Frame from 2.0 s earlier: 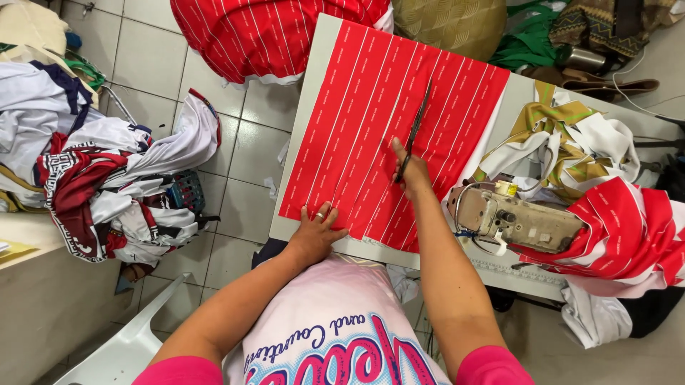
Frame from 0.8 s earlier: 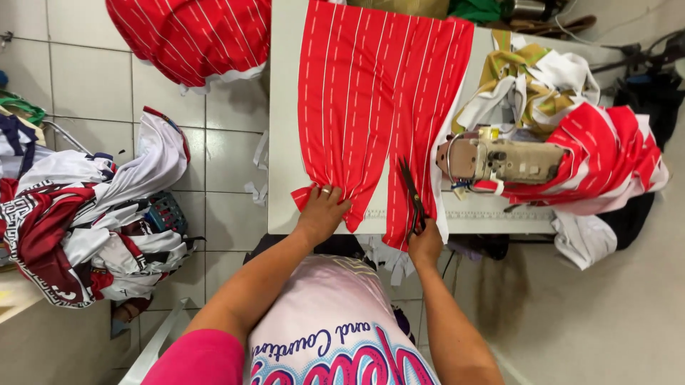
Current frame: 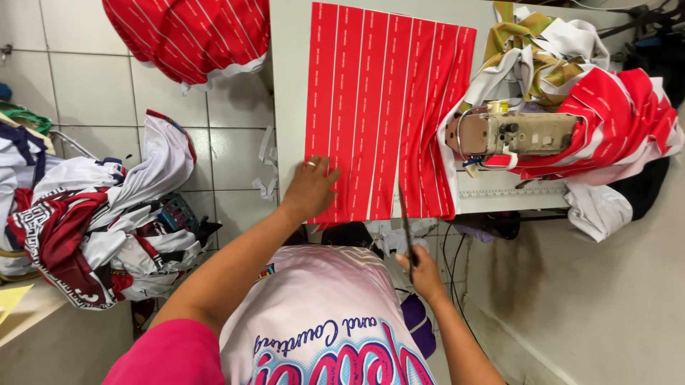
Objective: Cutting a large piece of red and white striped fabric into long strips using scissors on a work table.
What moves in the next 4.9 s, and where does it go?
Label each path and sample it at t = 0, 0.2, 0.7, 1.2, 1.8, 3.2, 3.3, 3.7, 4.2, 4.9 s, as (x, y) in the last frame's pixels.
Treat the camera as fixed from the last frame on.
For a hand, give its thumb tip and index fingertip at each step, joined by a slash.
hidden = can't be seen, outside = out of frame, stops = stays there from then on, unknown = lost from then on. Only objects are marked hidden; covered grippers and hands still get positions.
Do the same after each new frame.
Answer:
black tailor's scissors: (408, 235) (366, 217) (350, 203) (327, 201) (328, 175) (324, 91) (324, 85) (321, 72) (322, 57) (344, 144)
red and white striped fabric piece: (385, 115) (387, 113) (388, 115) (384, 114) (383, 114) (383, 114) (382, 113) (381, 112) (375, 105) (370, 109)
left hand: (334, 195)/(339, 171) (312, 204)/(320, 173) (312, 208)/(317, 182) (296, 210)/(311, 184) (296, 212)/(310, 186) (293, 201)/(307, 182) (293, 200)/(306, 182) (298, 199)/(306, 180) (309, 184)/(309, 165) (293, 245)/(362, 176)
right hand: (396, 256)/(405, 259) (362, 235)/(365, 244) (349, 218)/(353, 230) (317, 218)/(322, 233) (314, 192)/(324, 207) (305, 104)/(320, 124) (305, 101)/(321, 121) (302, 82)/(318, 105) (304, 71)/(321, 92) (335, 161)/(341, 177)

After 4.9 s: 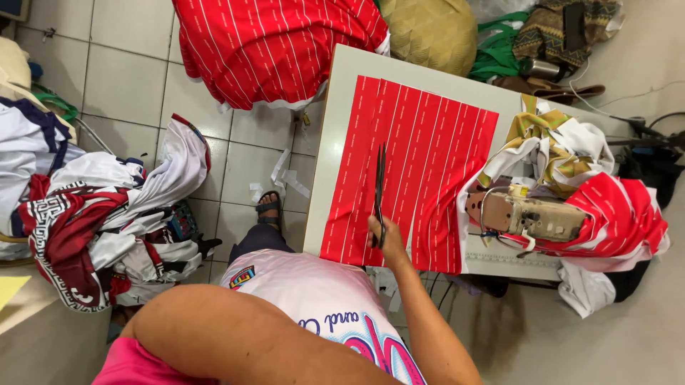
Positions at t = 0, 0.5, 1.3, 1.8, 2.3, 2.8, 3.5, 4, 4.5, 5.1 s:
black tailor's scissors: (379, 201) (379, 232) (385, 275) (374, 244) (373, 244) (379, 227) (391, 190) (396, 167) (402, 143) (406, 132)
red and white striped fabric piece: (407, 175) (407, 175) (410, 181) (411, 185) (415, 185) (414, 187) (415, 186) (416, 183) stops
left hand: (435, 365)/(501, 324) (464, 369)/(513, 329) (343, 261)/(361, 234) (344, 263)/(361, 238) (346, 264)/(362, 239) (344, 264)/(361, 238) (341, 257)/(357, 239) (339, 252)/(356, 237) stops
right hand: (369, 216)/(370, 230) (371, 256)/(373, 265) (382, 291)/(387, 303) (362, 260)/(368, 275) (365, 257)/(366, 274) (366, 239)/(370, 255) (376, 196)/(378, 214) (380, 174)/(386, 191) (384, 151)/(392, 169) (391, 139)/(395, 159)

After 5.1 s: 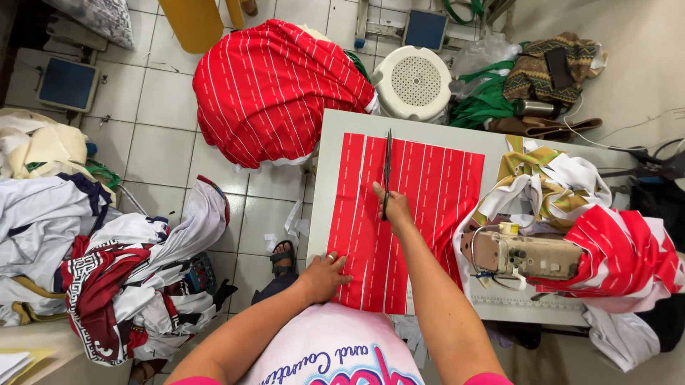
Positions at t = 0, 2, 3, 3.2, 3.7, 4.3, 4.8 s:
black tailor's scissors: (386, 176) (408, 261) (408, 261) (408, 261) (408, 261) (408, 261) (402, 235)
red and white striped fabric piece: (407, 222) (403, 241) stops
left hand: (337, 293)/(351, 278) outside outside outside unknown
right hand: (372, 184)/(380, 202) outside outside outside/(673, 112) unknown

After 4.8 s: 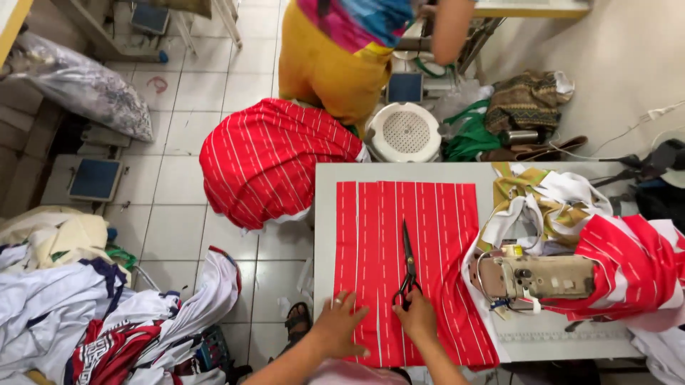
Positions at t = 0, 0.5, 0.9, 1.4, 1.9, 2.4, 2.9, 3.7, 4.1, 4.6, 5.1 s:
black tailor's scissors: (409, 269) (409, 268) (429, 341) (415, 361) (407, 329) (407, 316) (406, 290) (405, 253) (403, 231) (400, 209) (442, 308)
red and white striped fabric piece: (409, 272) (409, 272) (412, 264) (413, 267) (413, 267) (412, 267) (412, 267) (410, 257) (409, 250) (408, 248) (408, 256)
left hand: (366, 351)/(367, 304) (355, 352)/(363, 315) (374, 356)/(385, 322) (373, 357)/(385, 326) (369, 359)/(382, 331) (369, 359)/(382, 332) (368, 354)/(381, 332) (371, 339)/(386, 319) (371, 328)/(387, 316) (368, 328)/(386, 315) (380, 332)/(397, 313)
right hand: (394, 303)/(407, 298) (401, 297)/(409, 296) (423, 372)/(438, 380) (411, 382)/outside (394, 348)/(401, 363) (394, 329)/(403, 346) (391, 303)/(403, 319) (390, 265)/(402, 282) (389, 245)/(395, 260) (385, 224)/(399, 238) (440, 331)/(445, 349)

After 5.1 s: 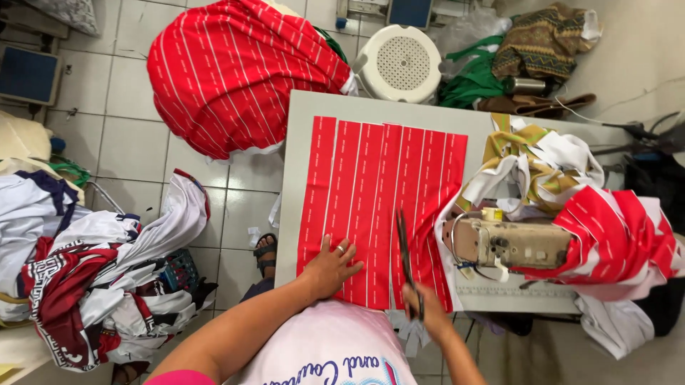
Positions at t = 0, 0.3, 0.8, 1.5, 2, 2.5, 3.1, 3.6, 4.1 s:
black tailor's scissors: (408, 267) (403, 318) (395, 270) (396, 264) (398, 232) (403, 203) (404, 179) (411, 204) (379, 309)
red and white striped fabric piece: (380, 214) (380, 216) (384, 218) (383, 219) (382, 218) (383, 216) (384, 215) (386, 224) (383, 233)
left hand: (342, 283)/(362, 266) (349, 288)/(371, 275) (348, 292)/(373, 277) (349, 293)/(372, 277) (345, 296)/(367, 277) (345, 293)/(367, 277) (347, 285)/(367, 277) (342, 285)/(342, 248) (335, 312)/(320, 265)
right hand: (401, 287)/(404, 303) (396, 335)/(404, 347) (383, 287)/(391, 303) (382, 274)/(391, 290) (382, 243)/(390, 260) (386, 214)/(396, 231) (386, 186)/(396, 203) (405, 217)/(412, 240) (366, 332)/(376, 344)

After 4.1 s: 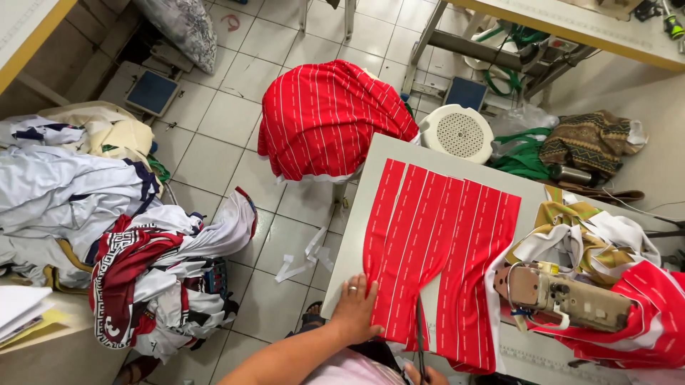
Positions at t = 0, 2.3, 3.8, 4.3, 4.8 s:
black tailor's scissors: (421, 344) hidden outside outside (389, 356)
red and white striped fabric piece: (441, 263) (480, 265) (421, 235) stops
bunch of red fabric strips: (409, 244) (671, 321) stops
left hand: (383, 331)/(376, 283) (465, 282)/(482, 241) (369, 305)/(385, 278) (355, 349)/(370, 317) (350, 345)/(370, 318)

